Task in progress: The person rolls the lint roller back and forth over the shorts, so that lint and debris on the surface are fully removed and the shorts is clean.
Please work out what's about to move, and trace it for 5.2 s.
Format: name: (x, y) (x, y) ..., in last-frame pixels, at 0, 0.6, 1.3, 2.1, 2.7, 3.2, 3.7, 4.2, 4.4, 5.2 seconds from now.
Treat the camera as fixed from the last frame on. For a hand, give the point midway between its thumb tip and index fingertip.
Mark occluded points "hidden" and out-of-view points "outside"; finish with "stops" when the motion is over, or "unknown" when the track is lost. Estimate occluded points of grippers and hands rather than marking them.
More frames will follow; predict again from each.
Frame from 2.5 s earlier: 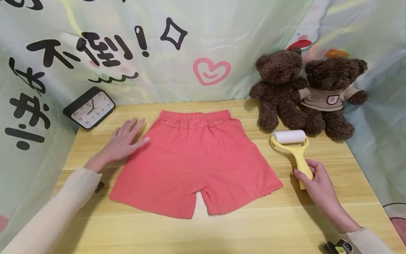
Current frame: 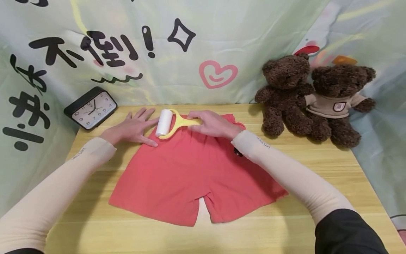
yellow lint roller with white roll: (180, 122) (190, 121) (215, 122) (251, 123) (270, 124) (280, 125) (261, 136) (226, 145) (203, 149) (157, 148)
right hand: (191, 127) (203, 126) (228, 126) (263, 126) (284, 126) (296, 130) (277, 141) (239, 153) (216, 157) (167, 155)

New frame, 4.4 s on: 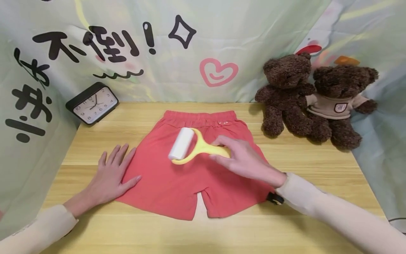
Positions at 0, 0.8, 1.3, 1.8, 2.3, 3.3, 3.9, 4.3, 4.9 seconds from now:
yellow lint roller with white roll: (202, 147) (156, 144) (158, 146) (164, 146) (172, 148) (200, 148) (229, 147) (246, 146) (270, 148)
left hand: (140, 163) (134, 174) stops
right hand: (214, 155) (166, 151) (169, 152) (177, 153) (183, 155) (213, 154) (241, 151) (260, 151) (284, 154)

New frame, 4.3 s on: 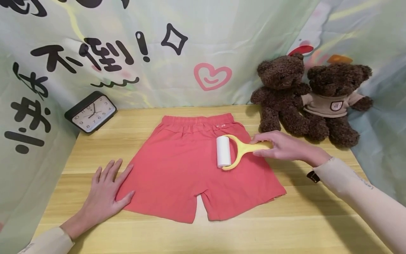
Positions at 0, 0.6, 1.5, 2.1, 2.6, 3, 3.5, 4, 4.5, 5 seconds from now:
yellow lint roller with white roll: (243, 148) (266, 149) (295, 154) (293, 155) (212, 168) (160, 177) (136, 184) (137, 185) (145, 186) (158, 187)
left hand: (135, 180) (135, 181) (135, 180) (117, 180) stops
right hand: (256, 153) (281, 154) (311, 158) (309, 162) (227, 176) (172, 183) (148, 190) (152, 195) (161, 196) (173, 196)

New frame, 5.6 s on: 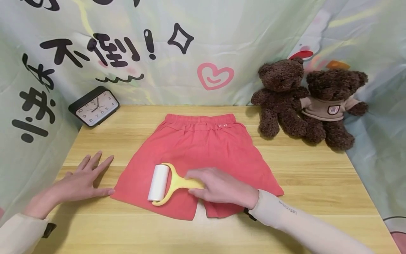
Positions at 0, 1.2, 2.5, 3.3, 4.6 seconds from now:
yellow lint roller with white roll: (177, 183) (217, 183) (259, 177) (283, 173) (332, 182)
right hand: (191, 190) (231, 188) (273, 181) (297, 176) (348, 191)

